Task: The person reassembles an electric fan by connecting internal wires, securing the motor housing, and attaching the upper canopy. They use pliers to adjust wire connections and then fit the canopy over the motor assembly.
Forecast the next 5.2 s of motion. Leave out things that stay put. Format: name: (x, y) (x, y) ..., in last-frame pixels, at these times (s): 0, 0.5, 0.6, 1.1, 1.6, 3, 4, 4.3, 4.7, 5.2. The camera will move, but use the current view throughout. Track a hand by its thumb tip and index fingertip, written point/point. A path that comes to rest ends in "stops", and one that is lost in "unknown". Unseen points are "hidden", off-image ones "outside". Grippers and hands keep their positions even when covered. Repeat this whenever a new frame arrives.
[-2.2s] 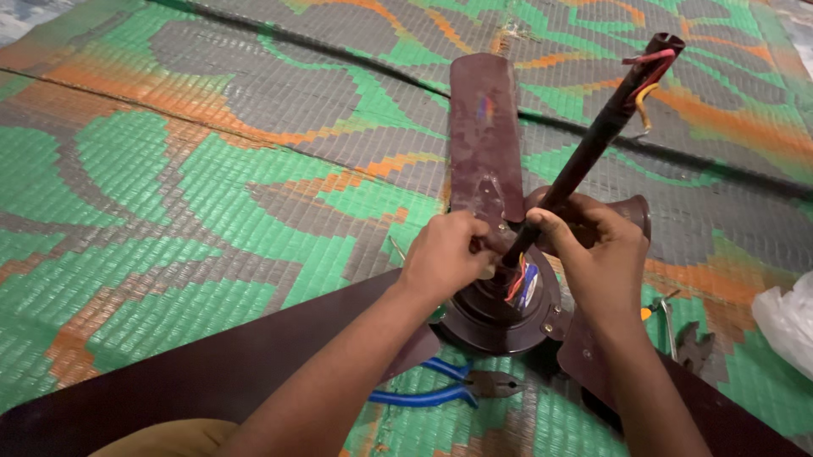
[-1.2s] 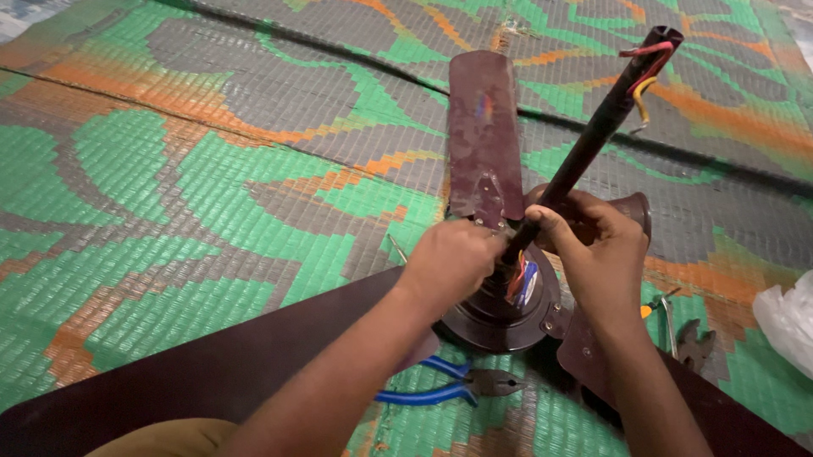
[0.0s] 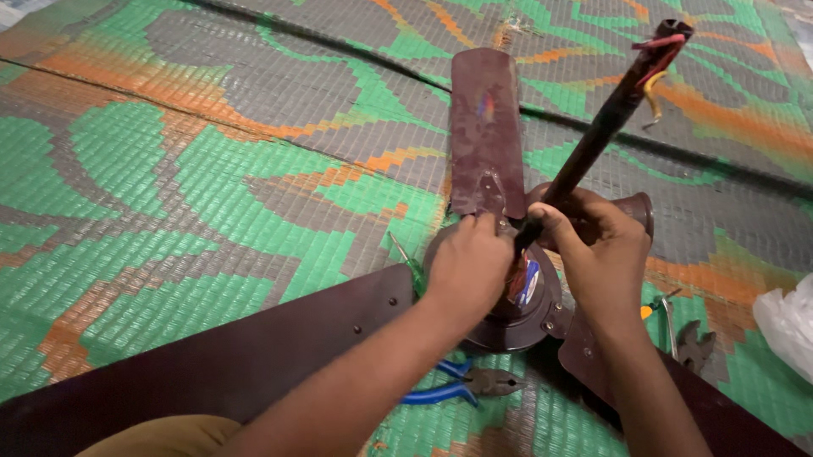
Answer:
dark metal fan downrod: (598, 136) (600, 135) (602, 136) (602, 136) (603, 136) (619, 142) (618, 143) (615, 143) (612, 142) (608, 141)
white cylindrical capacitor: hidden hidden (486, 260) (488, 260) (490, 246) (493, 252) (491, 253) (492, 257) (498, 250) (497, 244)
left hand: (497, 249)/(501, 239) (490, 248)/(500, 223) (489, 240)/(500, 214) (495, 249)/(491, 238) (485, 254)/(486, 238) (480, 232)/(476, 235) (487, 231)/(487, 227) (491, 258)/(492, 235) (489, 250)/(501, 237) (496, 250)/(508, 219)

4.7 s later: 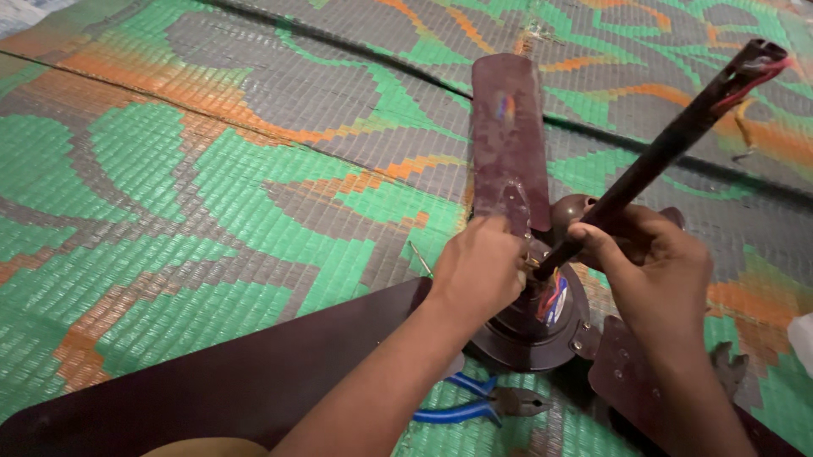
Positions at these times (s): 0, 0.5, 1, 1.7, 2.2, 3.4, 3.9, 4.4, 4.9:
dark metal fan downrod: (653, 160) (648, 158) (647, 158) (642, 157) (640, 159) (633, 158) (626, 167) (620, 158) (622, 153)
small silver bolt: hidden hidden hidden hidden hidden hidden (627, 257) (564, 277) (561, 273)
white cylindrical capacitor: (522, 267) (521, 260) (520, 254) hidden hidden (515, 279) (526, 250) stops
left hand: (513, 267)/(525, 253) (521, 267)/(534, 236) (520, 262)/(528, 235) (523, 264)/(531, 260) (526, 265)/(531, 258) (527, 221)/(523, 218) (566, 232)/(550, 211) (572, 248)/(572, 202) (568, 245)/(575, 205)
right hand: (583, 231)/(591, 211) (583, 226)/(589, 206) (582, 226)/(588, 208) (579, 226)/(583, 208) (577, 226)/(584, 209) (606, 233)/(654, 206) (644, 273)/(637, 249) (575, 284)/(575, 271) (573, 280)/(569, 268)

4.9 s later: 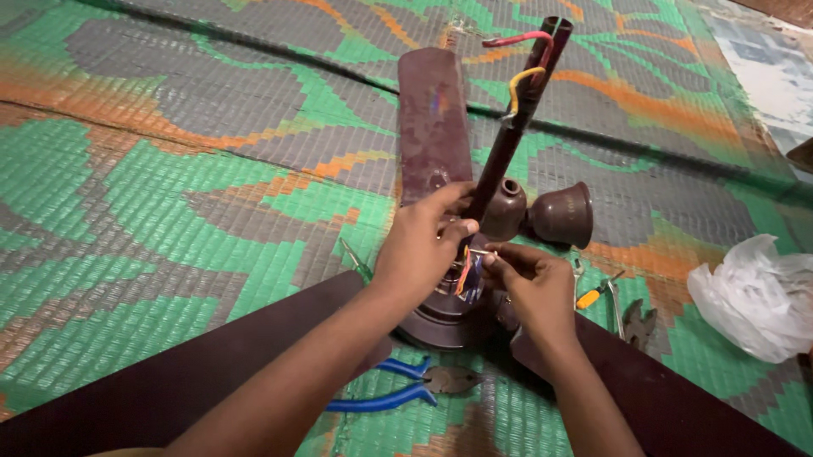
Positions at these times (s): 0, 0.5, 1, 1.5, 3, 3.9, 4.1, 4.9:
dark metal fan downrod: (508, 133) (513, 135) (511, 131) (510, 130) (515, 135) (521, 131) stops
right hand: (492, 258)/(489, 247) (487, 254)/(487, 242) (486, 253)/(483, 240) (485, 242)/(476, 238) (483, 259)/(473, 235) (484, 240)/(481, 243) (485, 245)/(479, 229) (485, 249)/(480, 241)

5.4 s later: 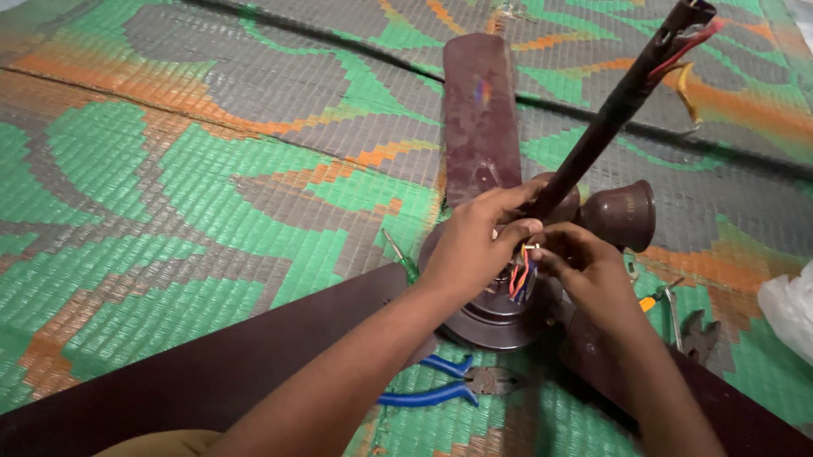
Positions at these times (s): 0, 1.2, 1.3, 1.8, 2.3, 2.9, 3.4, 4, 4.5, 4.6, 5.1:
right hand: (538, 254)/(537, 240) (540, 255)/(538, 235) (538, 253)/(536, 234) (536, 246)/(529, 231) (540, 263)/(541, 241) (542, 235)/(528, 254) (536, 258)/(537, 235) (537, 256)/(535, 235) (547, 262)/(545, 237) (547, 256)/(543, 237) (543, 245)/(534, 244)

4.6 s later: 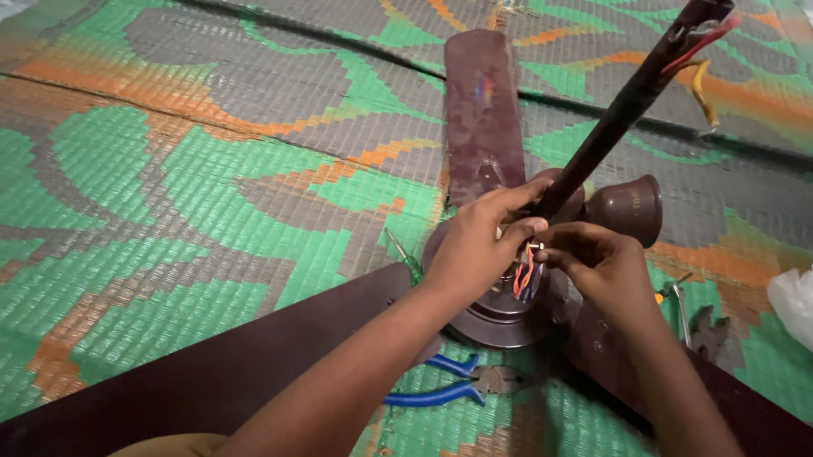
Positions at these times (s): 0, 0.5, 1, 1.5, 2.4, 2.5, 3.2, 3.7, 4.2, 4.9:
right hand: (549, 253)/(545, 234) (545, 243)/(536, 241) (551, 257)/(540, 229) (548, 240)/(537, 234) (536, 243)/(530, 241) (539, 244)/(530, 247) (541, 240)/(536, 234) (539, 250)/(537, 229) (540, 233)/(532, 245) (536, 246)/(536, 230)

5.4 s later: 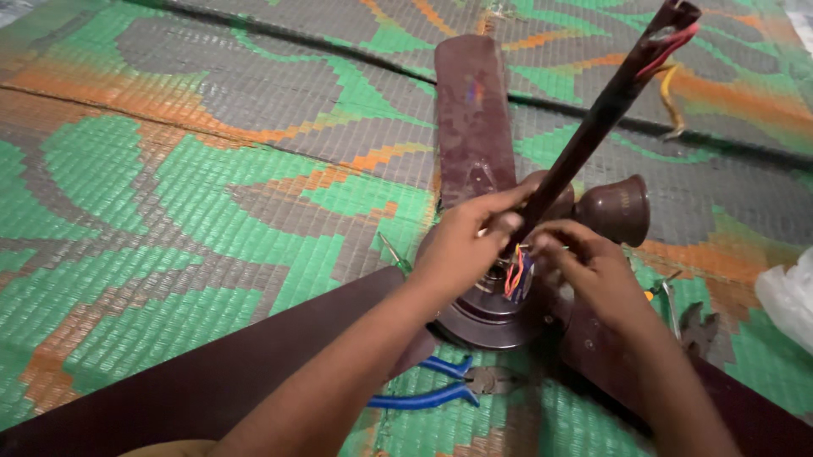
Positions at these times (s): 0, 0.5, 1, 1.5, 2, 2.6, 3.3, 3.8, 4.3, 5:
left hand: (512, 222)/(525, 189) (503, 222)/(528, 204) (506, 233)/(525, 207) (490, 244)/(514, 220) (501, 240)/(513, 218) (512, 215)/(518, 206) (511, 216)/(516, 206) (503, 263)/(506, 228) stops
right hand: (542, 242)/(531, 235) (538, 254)/(532, 234) (538, 249)/(532, 244) (544, 259)/(531, 241) (539, 252)/(529, 245) (548, 265)/(531, 238) (529, 262)/(525, 227) (538, 257)/(529, 240) (527, 251)/(523, 252) (529, 251)/(528, 243)

